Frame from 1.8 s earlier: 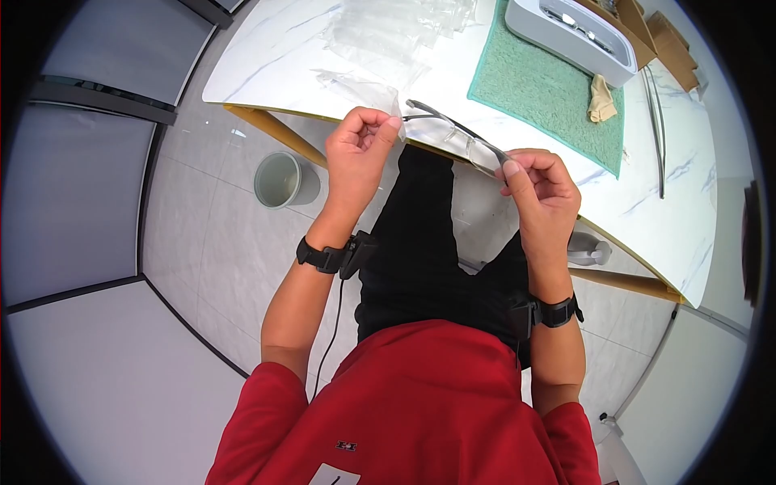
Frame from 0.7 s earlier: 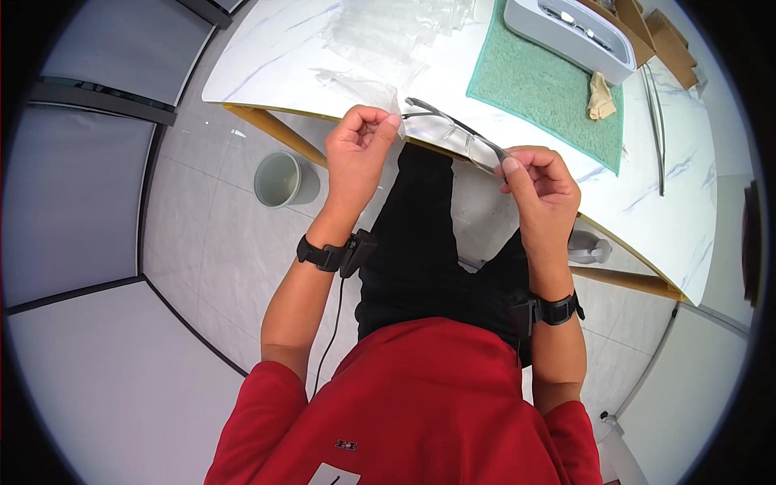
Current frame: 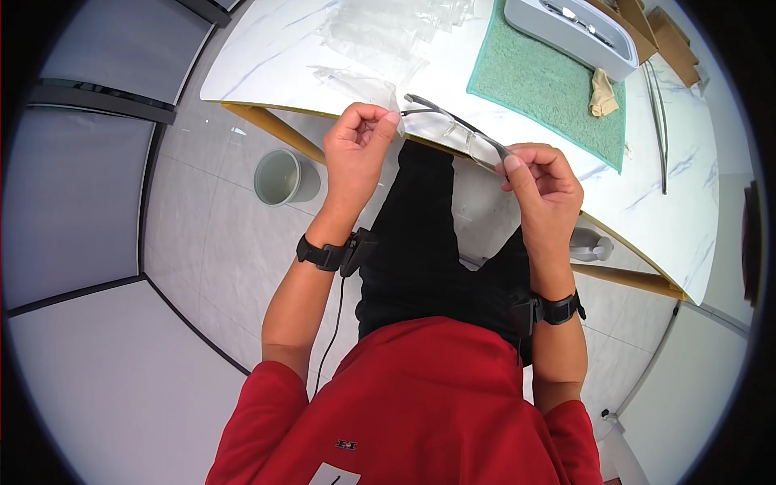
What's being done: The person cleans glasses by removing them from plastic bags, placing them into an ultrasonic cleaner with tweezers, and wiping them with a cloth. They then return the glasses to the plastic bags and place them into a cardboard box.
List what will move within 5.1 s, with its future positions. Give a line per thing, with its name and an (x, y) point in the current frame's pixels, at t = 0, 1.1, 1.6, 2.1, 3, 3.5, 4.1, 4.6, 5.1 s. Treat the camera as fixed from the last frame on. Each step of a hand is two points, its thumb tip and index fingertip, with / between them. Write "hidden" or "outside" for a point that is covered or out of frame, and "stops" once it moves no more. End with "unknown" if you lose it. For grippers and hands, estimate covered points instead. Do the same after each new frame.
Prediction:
dark-armed eyeglasses: (456, 130) (452, 124) (522, 113) (565, 114) (560, 115) (561, 120) (499, 123) (497, 125) (495, 115)
clear plastic bag: (361, 89) (357, 87) (358, 94) (356, 92) (359, 91) (374, 95) (390, 71) (404, 72) (462, 90)
left hand: (396, 118)/(391, 118) (386, 115)/(388, 119) (387, 117)/(386, 119) (391, 117)/(388, 120) (390, 116)/(388, 119) (395, 119)/(393, 117) (428, 92)/(423, 90) (434, 92)/(428, 92) (508, 144)/(509, 139)
right hand: (509, 160)/(513, 152) (511, 157)/(516, 151) (578, 162)/(582, 157) (610, 151)/(618, 148) (595, 156)/(601, 146) (605, 160)/(611, 154) (548, 167)/(565, 158) (541, 173)/(552, 165) (538, 166)/(546, 156)

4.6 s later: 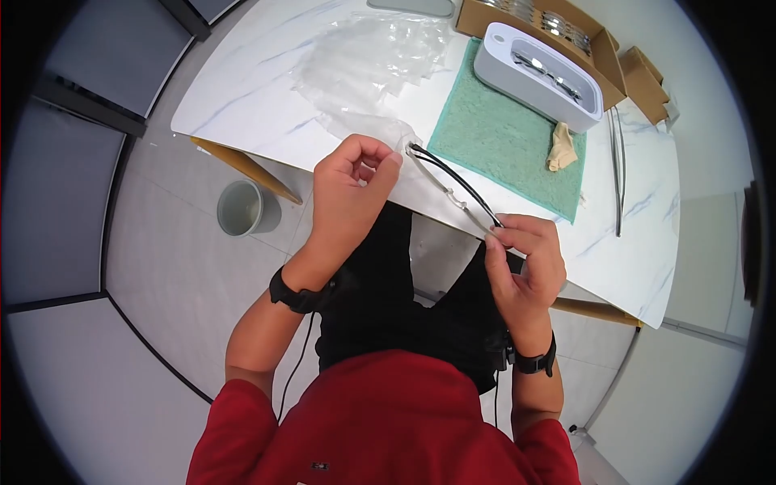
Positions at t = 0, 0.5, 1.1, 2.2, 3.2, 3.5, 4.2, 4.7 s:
dark-armed eyeglasses: (455, 188) (454, 176) (481, 162) (488, 198) (659, 146) (645, 119) (643, 113) (643, 113)
clear plastic bag: (370, 129) (424, 152) (479, 159) (489, 204) (657, 145) (645, 119) (643, 113) (643, 113)
left hand: (397, 159)/(391, 158) (462, 212)/(463, 209) (512, 264)/(512, 261) (456, 164)/(476, 158) (495, 210)/(499, 177) (492, 211)/(486, 180) (497, 208)/(490, 177) (488, 205)/(488, 180)
right hand: (491, 238)/(502, 233) (490, 229)/(498, 219) (510, 223)/(527, 207) (564, 228)/(554, 198) (680, 164)/(679, 161) (664, 133)/(663, 134) (670, 128)/(672, 130) (569, 158)/(575, 136)

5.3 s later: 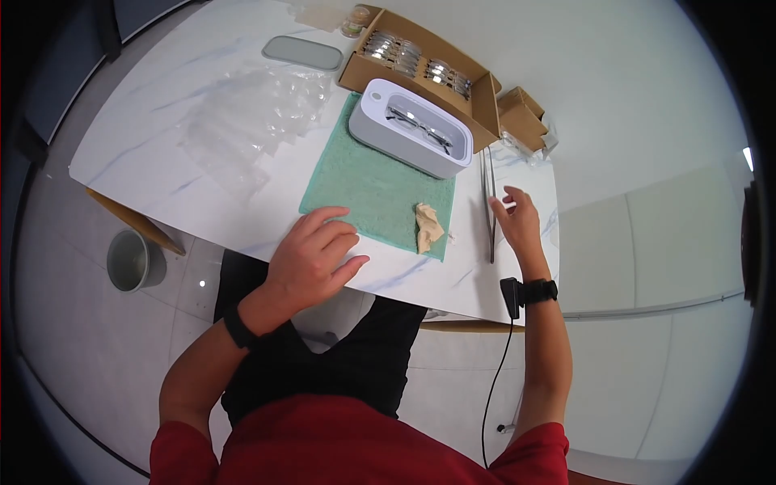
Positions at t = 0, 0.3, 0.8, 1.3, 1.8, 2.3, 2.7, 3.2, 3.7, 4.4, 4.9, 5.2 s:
dark-armed eyeglasses: (420, 127) (420, 127) (420, 127) (420, 127) (420, 127) (432, 119) (430, 131) (385, 174) stops
long metal tweezers: (489, 202) (493, 201) (519, 190) (484, 160) (473, 156) (487, 153) (488, 171) (459, 192) (509, 115) (487, 98) (520, 125) (513, 137)
right hand: (491, 203)/(504, 193) (487, 208)/(498, 203) (527, 205)/(517, 196) (518, 195)/(514, 168) (507, 188)/(501, 166) (522, 186)/(515, 162) (529, 218)/(522, 187) (509, 229)/(502, 200) (523, 133)/(524, 119) (508, 112)/(503, 101) (552, 170)/(549, 145) (543, 177)/(539, 155)

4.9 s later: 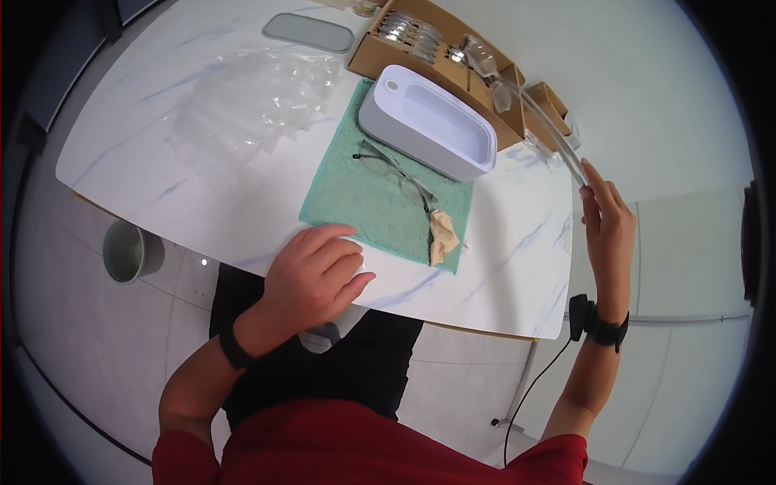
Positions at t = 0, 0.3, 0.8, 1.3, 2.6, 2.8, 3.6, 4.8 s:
dark-armed eyeglasses: (398, 175) (398, 175) (398, 175) (398, 175) (398, 175) (398, 175) (398, 175) (401, 195)
dark-armed eyeglasses: (487, 73) (488, 88) (519, 115) (448, 125) (441, 126) stops
long metal tweezers: (555, 136) (545, 147) (572, 181) (509, 169) (501, 203) stops
left hand: (362, 276)/(359, 263) (362, 275)/(359, 266) (362, 275)/(359, 266) (362, 275)/(359, 265) (370, 239)/(391, 212) (367, 143)/(403, 111) (373, 104)/(403, 90) (376, 218)/(375, 219)
right hand: (585, 191)/(586, 163) (573, 196)/(572, 172) (596, 241)/(599, 211) (542, 211)/(540, 184) (514, 211)/(518, 215) (525, 219)/(519, 221) (517, 225)/(514, 228) (443, 254)/(452, 239)

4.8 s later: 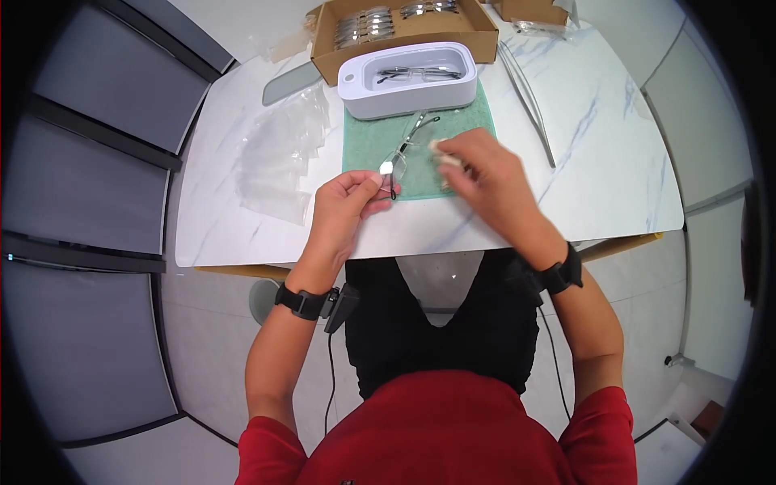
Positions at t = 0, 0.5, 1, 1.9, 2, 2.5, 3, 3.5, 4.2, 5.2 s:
dark-armed eyeglasses: (404, 148) (395, 150) (408, 152) (411, 153) (395, 149) (405, 203) (408, 189) (387, 196) (335, 214) (327, 224)
clear plastic bag: (274, 200) (274, 200) (274, 200) (274, 200) (274, 200) (274, 200) (274, 200) (268, 198) (267, 213) (301, 226)
beige wiping cloth: (446, 159) (383, 190) (405, 205) (404, 201) (423, 180) (440, 138) stops
left hand: (377, 175)/(383, 177) (376, 196)/(384, 191) (372, 191)/(382, 188) (370, 195)/(383, 193) (362, 194)/(373, 195) (363, 234)/(366, 228) (298, 223)/(289, 226) (289, 213)/(283, 220) (284, 225)/(281, 229) (343, 243)/(335, 247)
right hand: (448, 174)/(441, 156) (400, 198)/(387, 188) (408, 197)/(402, 188) (407, 199)/(405, 184) (419, 182)/(416, 169) (426, 172)/(418, 166) (444, 174)/(440, 171) (427, 190)/(425, 183) (371, 225)/(372, 217) (368, 242)/(364, 233)

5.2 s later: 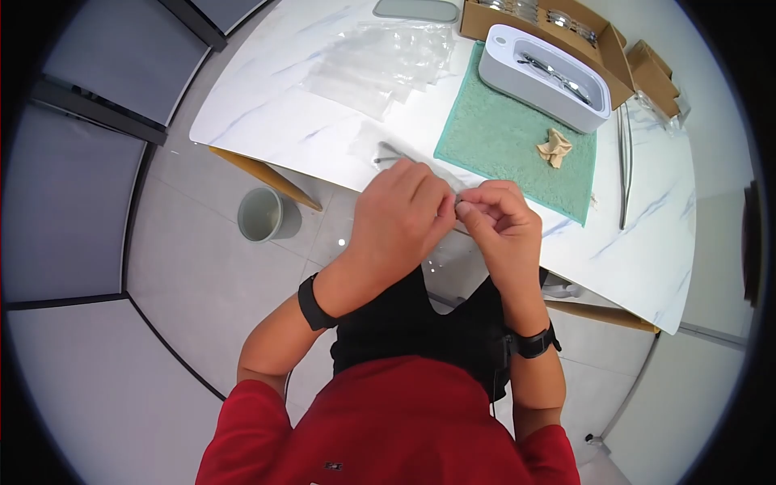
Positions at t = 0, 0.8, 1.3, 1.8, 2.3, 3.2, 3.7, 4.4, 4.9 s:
dark-armed eyeglasses: (415, 166) (481, 190) (522, 203) (654, 193) (655, 129) (655, 115) stops
clear plastic bag: (390, 155) (484, 194) (522, 205) (655, 193) (653, 129) (655, 115) stops
long metal tweezers: (626, 164) (626, 164) (626, 164) (626, 164) (626, 164) (626, 164) (626, 167) (653, 146) (626, 117)
beige wiping cloth: (554, 148) (554, 148) (554, 148) (554, 148) (554, 148) (554, 148) (554, 148) (562, 148) (567, 172)
left hand: (440, 198)/(437, 200) (435, 166)/(424, 142) (482, 187)/(481, 168) (537, 218)/(548, 182) (522, 205)/(526, 186) (517, 206)/(521, 194) (513, 203)/(517, 195) (574, 215)/(570, 154) (567, 244)/(577, 194)
right hand: (464, 210)/(466, 199) (529, 204)/(536, 196) (578, 234)/(585, 204) (684, 217)/(681, 211) (677, 139)/(675, 137) (668, 143)/(671, 140) (622, 175)/(635, 166) (678, 199)/(681, 177) (657, 156)/(657, 137)

